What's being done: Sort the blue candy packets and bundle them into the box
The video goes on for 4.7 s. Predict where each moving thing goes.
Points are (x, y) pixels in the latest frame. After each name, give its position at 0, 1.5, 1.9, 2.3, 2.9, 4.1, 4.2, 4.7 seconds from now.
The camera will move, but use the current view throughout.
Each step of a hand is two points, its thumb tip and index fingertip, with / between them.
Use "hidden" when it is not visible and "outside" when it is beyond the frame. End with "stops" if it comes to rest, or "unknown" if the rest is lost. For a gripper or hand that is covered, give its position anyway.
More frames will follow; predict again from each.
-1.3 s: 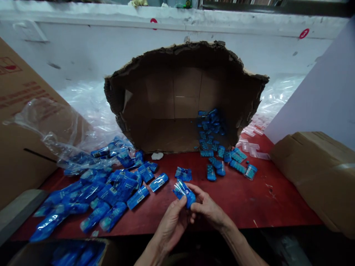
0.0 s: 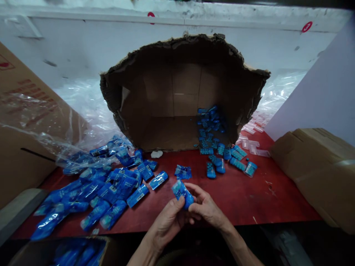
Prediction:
blue candy packet sleeve: (183, 172) (178, 178) (186, 178) (188, 180) (181, 181) (188, 183) stops
teal candy blister pack: (211, 171) (211, 171) (211, 171) (211, 171) (202, 172) (194, 189) stops
left hand: (186, 197)/(196, 199) (182, 180)/(183, 180) (186, 179)/(186, 184) (189, 178)/(190, 183) (181, 178)/(181, 185) (188, 184)/(194, 186) (189, 186)/(196, 188) (192, 186)/(199, 190)
right hand: (187, 210)/(184, 185) (187, 179)/(184, 177) (188, 178)/(189, 185) (193, 175)/(193, 183) (204, 178)/(201, 171) (201, 190)/(196, 172) (200, 196)/(194, 173) (198, 189)/(196, 174)

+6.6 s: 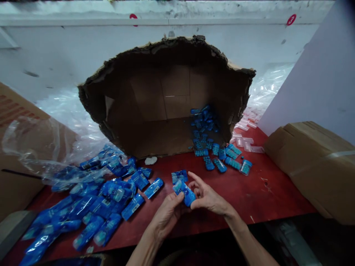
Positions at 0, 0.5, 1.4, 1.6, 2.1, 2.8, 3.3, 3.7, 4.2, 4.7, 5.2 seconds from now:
blue candy packet sleeve: (184, 193) (185, 195) (155, 174) stops
blue candy packet sleeve: (179, 176) (179, 176) (178, 176) (178, 178) (181, 177) (181, 174) (189, 185) (189, 189) (185, 189) stops
left hand: (184, 193)/(191, 195) (187, 195)/(194, 192) (165, 187)/(169, 184) (179, 187)/(180, 186) (181, 186)/(179, 185) (175, 186)/(179, 188) (184, 186)/(183, 190) (185, 187)/(184, 186) (188, 189)/(188, 190) (186, 186)/(186, 188) (186, 186)/(186, 188)
right hand: (191, 209)/(189, 173) (191, 210)/(188, 174) (185, 175)/(182, 178) (186, 179)/(183, 181) (190, 183)/(187, 185) (186, 173)/(183, 175) (194, 180)/(185, 182) (192, 183)/(192, 184) (190, 183)/(191, 189) (190, 181)/(191, 189) (188, 183)/(188, 190)

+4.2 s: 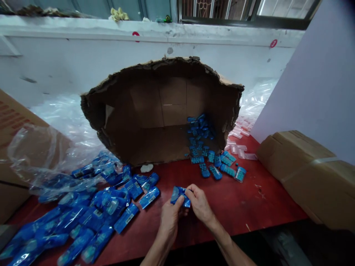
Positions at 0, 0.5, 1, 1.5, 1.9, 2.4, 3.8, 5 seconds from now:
teal candy blister pack: (205, 171) (205, 171) (205, 171) (205, 171) (205, 171) (203, 168) (192, 179) (192, 201)
left hand: (184, 197)/(184, 198) (182, 194)/(182, 196) (182, 194)/(183, 196) (180, 192)/(181, 192) (178, 190)/(178, 191) (174, 191)/(175, 196) (171, 195)/(172, 202) (169, 196)/(169, 198)
right hand: (186, 190)/(187, 197) (186, 189)/(187, 197) (184, 190)/(184, 198) (183, 189)/(183, 193) (181, 187)/(183, 196) (198, 170)/(200, 168) (194, 184)/(192, 178) (194, 206)/(187, 199)

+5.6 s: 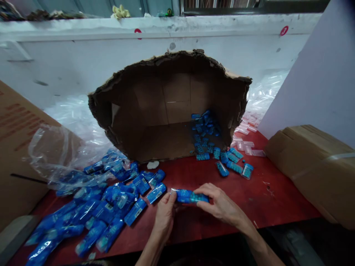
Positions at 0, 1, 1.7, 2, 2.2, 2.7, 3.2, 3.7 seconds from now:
blue candy packet sleeve: (182, 196) (186, 195) (186, 198) (186, 197) (186, 198) (186, 197) (186, 198) (161, 185)
left hand: (177, 191)/(179, 195) (185, 198)/(190, 193) (188, 198)/(192, 194) (189, 198)/(193, 191) (188, 199)/(193, 193) (189, 198)/(194, 194) (188, 199)/(193, 196) (165, 186)/(166, 183)
right hand: (199, 204)/(193, 195) (194, 207)/(190, 184) (195, 207)/(190, 185) (195, 205)/(191, 182) (195, 206)/(192, 183) (195, 208)/(191, 185) (192, 209)/(188, 189) (167, 187)/(164, 181)

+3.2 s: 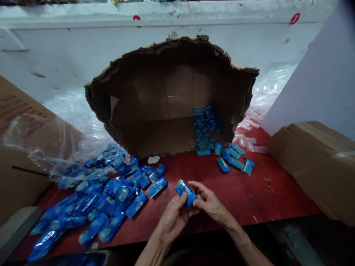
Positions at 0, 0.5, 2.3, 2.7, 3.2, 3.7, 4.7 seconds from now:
blue candy packet sleeve: (186, 193) (161, 180) hidden hidden hidden hidden hidden
pile of blue candy packets: (104, 203) (104, 203) (80, 207) (72, 246) outside stops
blue candy packet: hidden hidden hidden (117, 177) (111, 182) (124, 178) (102, 190)
blue candy packet: hidden hidden hidden (74, 228) (74, 228) (74, 228) (61, 227)
left hand: (188, 194)/(193, 191) (165, 181)/(166, 178) (81, 192)/(82, 186) (70, 227)/(78, 215) outside (24, 261)/(35, 254) (61, 232)/(65, 222)
right hand: (192, 204)/(188, 184) (166, 182)/(164, 176) (104, 198)/(107, 185) (91, 228)/(93, 210) (95, 202)/(91, 196) (127, 178)/(123, 176) (98, 193)/(96, 191)

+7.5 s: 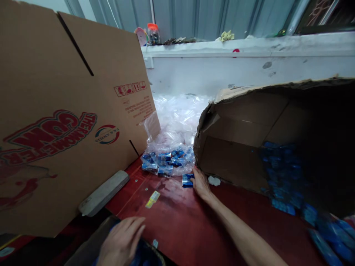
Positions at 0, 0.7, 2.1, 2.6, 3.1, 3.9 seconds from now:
flat blue candy wrapper: (188, 180) (191, 184) hidden (258, 215) (248, 224) (232, 205)
flat blue candy wrapper: hidden (190, 187) (197, 181) stops
left hand: (149, 221)/(153, 215) (186, 182)/(188, 177) (258, 203)/(257, 205) (262, 204)/(259, 212) (249, 205)/(248, 217) (230, 192)/(231, 201)
right hand: (193, 178)/(191, 168) (197, 182)/(193, 179) (269, 208)/(261, 208) (277, 217)/(266, 215) (265, 215)/(254, 214) (245, 201)/(238, 201)

